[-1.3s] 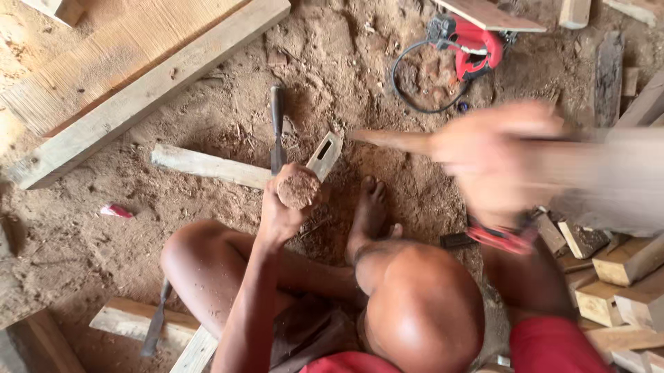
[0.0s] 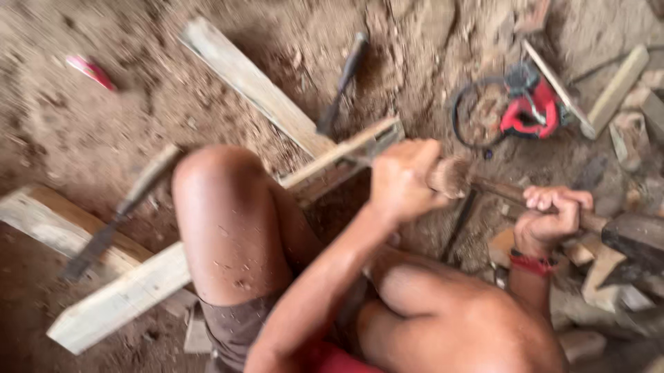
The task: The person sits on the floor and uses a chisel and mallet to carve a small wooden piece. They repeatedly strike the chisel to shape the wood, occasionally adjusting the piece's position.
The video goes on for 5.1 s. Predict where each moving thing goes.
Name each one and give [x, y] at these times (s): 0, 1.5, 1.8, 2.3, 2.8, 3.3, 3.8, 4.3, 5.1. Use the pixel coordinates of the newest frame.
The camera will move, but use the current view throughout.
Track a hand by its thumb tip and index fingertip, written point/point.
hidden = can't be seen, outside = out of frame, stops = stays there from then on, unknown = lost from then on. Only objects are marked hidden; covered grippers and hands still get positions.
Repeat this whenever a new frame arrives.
wooden-handled mortise chisel: [407, 170] [408, 182] [404, 153] [423, 184] [407, 197] [396, 206] [386, 180] [392, 181] [397, 167]
metal-headed mallet with wooden handle: [576, 216] [545, 255] [552, 254] [552, 251] [542, 241] [555, 243] [561, 196] outside [530, 198]
left hand: [460, 162]/[449, 148] [447, 200]/[447, 172] [435, 161]/[436, 148] [454, 217]/[464, 193] [449, 234]/[460, 205] [438, 234]/[438, 214] [423, 190]/[429, 173] [428, 197]/[427, 181] [414, 184]/[419, 159]
right hand: [563, 192]/[567, 197] [545, 241]/[549, 245] [548, 233]/[546, 241] [538, 225]/[543, 233] [535, 214]/[543, 221] [539, 231]/[543, 229] [500, 205]/[498, 187] outside [500, 204]/[513, 181]

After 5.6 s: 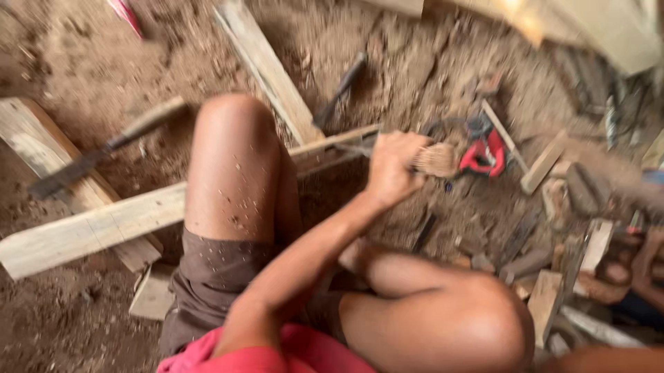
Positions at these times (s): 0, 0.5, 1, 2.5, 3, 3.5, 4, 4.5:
wooden-handled mortise chisel: [399, 155] [398, 150] [378, 154] [106, 176] [159, 161] [112, 174] [204, 72] [335, 69]
metal-headed mallet with wooden handle: [628, 178] [535, 237] [497, 261] [440, 224] [453, 233] [467, 244] [484, 256] [471, 264]
left hand: [423, 169]/[430, 151] [428, 166]/[430, 134] [425, 146]/[417, 144] [181, 180]/[182, 178] [216, 174]/[211, 175] [196, 175]/[189, 167] [271, 119]/[264, 66] [366, 91]/[357, 84]
right hand: [621, 275]/[633, 281] [511, 221]/[511, 230] [497, 249]/[493, 249] [450, 215]/[442, 220] unknown

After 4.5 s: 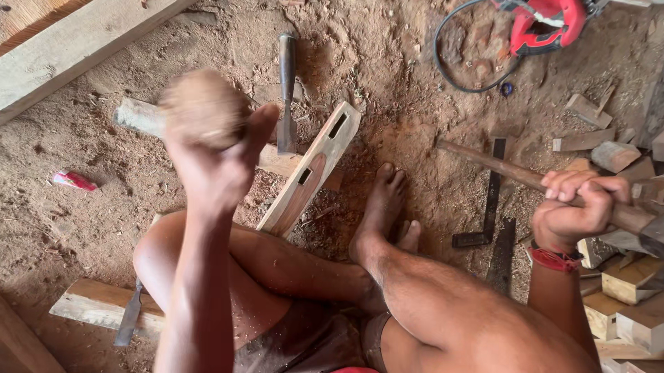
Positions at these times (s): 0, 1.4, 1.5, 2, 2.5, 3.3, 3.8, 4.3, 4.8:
wooden-handled mortise chisel: [205, 130] [249, 189] [260, 194] [280, 168] [296, 155] [282, 224] [372, 123] [390, 156] [376, 193]
metal-headed mallet with wooden handle: [581, 197] [554, 202] [576, 210] [385, 145] [389, 136] [578, 164] [625, 173] [615, 173] [581, 176]
left hand: [265, 119]/[250, 117] [267, 189]/[252, 184] [278, 189]/[265, 182] [321, 163]/[307, 135] [308, 154]/[311, 141] [317, 218]/[304, 197] [414, 111]/[401, 91] [450, 180]/[435, 147] [442, 219]/[429, 206]
right hand: [592, 182]/[589, 189] [508, 176]/[508, 184] [529, 183]/[531, 192] [372, 175]/[366, 145] [381, 157]/[380, 125] [475, 156]/[473, 147] [604, 139]/[592, 151] [597, 155]/[595, 158] [562, 157]/[563, 161]

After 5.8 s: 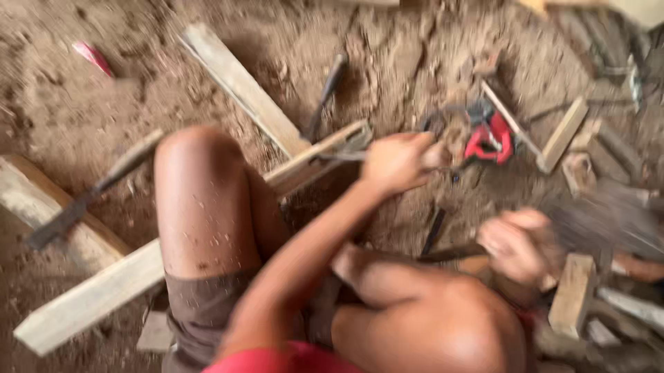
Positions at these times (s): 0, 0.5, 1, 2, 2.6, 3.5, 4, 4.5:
wooden-handled mortise chisel: [384, 156] [358, 177] [375, 170] [387, 191] [365, 152] [351, 109] [339, 156] [339, 145]
metal-headed mallet with wooden handle: [560, 236] [470, 210] [534, 232] [504, 245] [488, 249] [473, 254] [575, 253] [657, 225]
left hand: [431, 157]/[420, 143] [378, 197]/[374, 180] [430, 158]/[418, 150] [417, 216]/[415, 191] [384, 163]/[388, 144] [373, 103]/[365, 98] [350, 175]/[356, 156] [344, 152]/[354, 144]
right hand: [501, 227]/[504, 224] [445, 212]/[447, 211] [515, 217]/[519, 217] [494, 229]/[495, 231] [474, 229]/[473, 232] [457, 232]/[460, 234] [585, 250]/[576, 248] [597, 216]/[578, 220]

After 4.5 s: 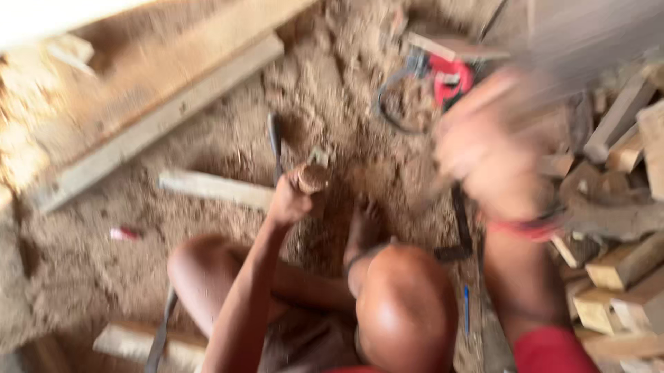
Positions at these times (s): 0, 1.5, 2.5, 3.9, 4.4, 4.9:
wooden-handled mortise chisel: [304, 181] [270, 230] [316, 161] [293, 215] [302, 182] [312, 166]
metal-headed mallet with wooden handle: [529, 93] [465, 185] [459, 190] [356, 191] [522, 150] [434, 154]
left hand: [311, 184]/[316, 172] [282, 245]/[279, 238] [333, 133]/[337, 125] [290, 217]/[304, 203] [314, 173]/[319, 166] [324, 167]/[325, 153]
right hand: [476, 121]/[467, 134] [446, 167]/[449, 174] [432, 170]/[434, 177] [361, 208]/[361, 202] [434, 156]/[433, 163] [391, 183]/[398, 170]

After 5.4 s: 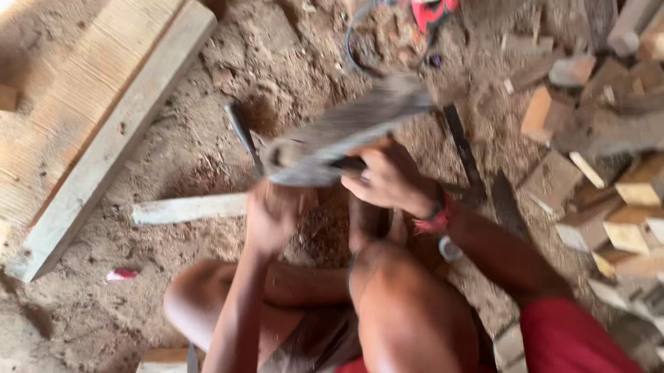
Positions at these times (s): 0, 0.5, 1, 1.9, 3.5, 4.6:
wooden-handled mortise chisel: [277, 186] [279, 165] [232, 116] [270, 195] [265, 245] [329, 149]
metal-headed mallet with wooden handle: [348, 145] [460, 146] [479, 134] [469, 162] [455, 143] [521, 129]
left hand: [302, 194]/[295, 191] [311, 145]/[307, 139] [250, 80]/[252, 98] [284, 181]/[281, 176] [272, 241]/[274, 223] [358, 118]/[344, 105]
right hand: [347, 174]/[349, 156] [408, 136]/[413, 131] [443, 127]/[452, 123] [431, 151]/[434, 155] [424, 134]/[424, 137] [520, 116]/[520, 125]

